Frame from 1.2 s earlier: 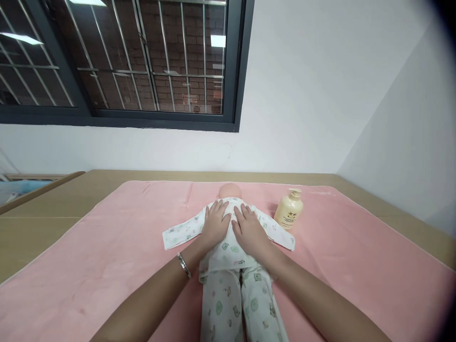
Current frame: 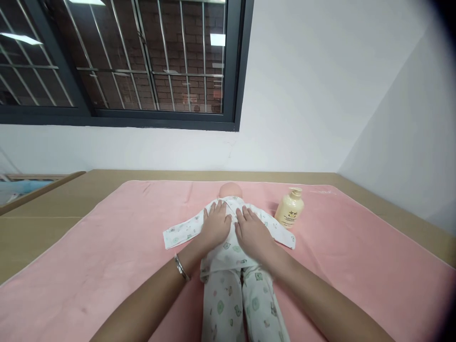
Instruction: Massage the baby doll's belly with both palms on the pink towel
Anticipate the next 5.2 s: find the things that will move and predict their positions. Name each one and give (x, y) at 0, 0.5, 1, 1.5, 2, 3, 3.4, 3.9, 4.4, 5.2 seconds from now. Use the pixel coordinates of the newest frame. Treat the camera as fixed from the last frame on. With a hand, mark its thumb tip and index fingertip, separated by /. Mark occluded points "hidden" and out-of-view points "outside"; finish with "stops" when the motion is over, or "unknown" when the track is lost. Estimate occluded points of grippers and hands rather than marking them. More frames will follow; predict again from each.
right hand: (236, 224)/(237, 210) (236, 214)/(236, 202) (237, 216)/(236, 203) (236, 235)/(233, 216) (234, 221)/(236, 207) stops

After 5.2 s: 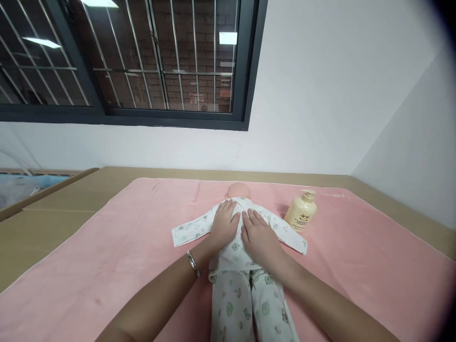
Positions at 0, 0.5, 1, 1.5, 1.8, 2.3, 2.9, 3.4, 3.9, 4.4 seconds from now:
left hand: (236, 212)/(237, 202) (238, 218)/(240, 208) (237, 218)/(240, 211) (236, 211)/(234, 201) (236, 213)/(235, 202) (235, 213)/(234, 204) (235, 212)/(236, 202) (234, 211)/(233, 200) (233, 210)/(232, 198) (278, 224)/(276, 210)
right hand: (243, 227)/(242, 212) (245, 217)/(242, 206) (243, 216)/(244, 202) (241, 219)/(241, 205) (243, 217)/(242, 204) (243, 217)/(242, 204) (247, 216)/(244, 200) (243, 219)/(239, 206) (242, 220)/(239, 205) (331, 184)/(324, 172)

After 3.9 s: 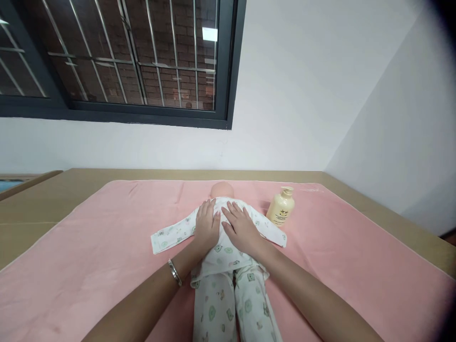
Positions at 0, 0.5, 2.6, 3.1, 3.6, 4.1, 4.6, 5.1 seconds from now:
left hand: (217, 212)/(216, 200) (259, 224)/(258, 209) (232, 224)/(228, 205) (222, 205)/(250, 209) (248, 232)/(258, 226) (219, 204)/(224, 199) (218, 212)/(221, 204) (217, 213)/(220, 205)
right hand: (225, 222)/(223, 207) (306, 183)/(300, 171) (230, 252)/(218, 217) outside/(211, 276) (234, 246)/(236, 208) (226, 224)/(213, 213) (225, 217)/(218, 207) (225, 213)/(220, 204)

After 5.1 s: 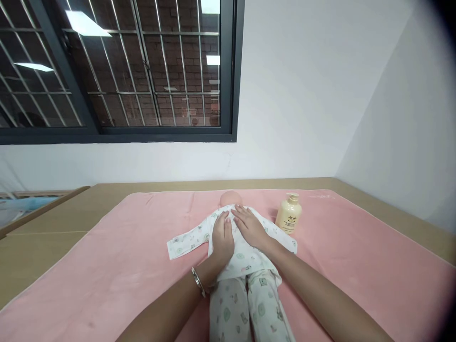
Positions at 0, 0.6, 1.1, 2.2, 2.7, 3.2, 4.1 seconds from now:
right hand: (235, 219)/(230, 211) (240, 219)/(237, 209) (239, 228)/(235, 217) (238, 230)/(236, 219) (237, 223)/(235, 211) (237, 224)/(235, 212) (236, 237)/(237, 223)

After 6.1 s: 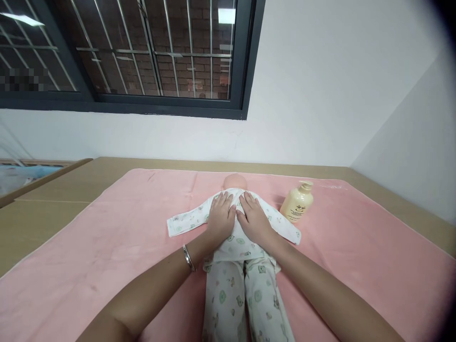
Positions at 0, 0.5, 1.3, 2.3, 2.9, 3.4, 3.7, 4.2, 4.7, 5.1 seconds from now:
left hand: (233, 205)/(233, 195) (233, 206)/(234, 196) (240, 219)/(234, 204) (234, 203)/(229, 192) (234, 203)/(230, 193) (232, 205)/(228, 193) (230, 204)/(227, 191) (230, 205)/(217, 188) (230, 204)/(225, 189) (268, 241)/(266, 210)

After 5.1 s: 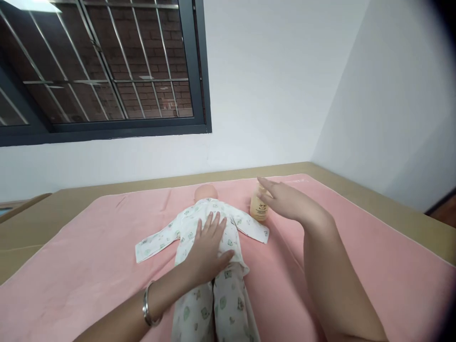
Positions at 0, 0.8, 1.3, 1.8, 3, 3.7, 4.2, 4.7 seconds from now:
left hand: (232, 248)/(228, 217) (240, 172)/(253, 177) (217, 201)/(232, 204) (192, 206)/(214, 207) (183, 228)/(213, 219) (189, 247)/(212, 233) (165, 209)/(196, 203) (193, 214)/(199, 210)
right hand: (261, 192)/(257, 178) (261, 187)/(258, 191) (254, 183)/(259, 187) (252, 187)/(258, 189) outside/(131, 280) outside/(129, 327) (150, 332)/(156, 248) (201, 222)/(197, 211)

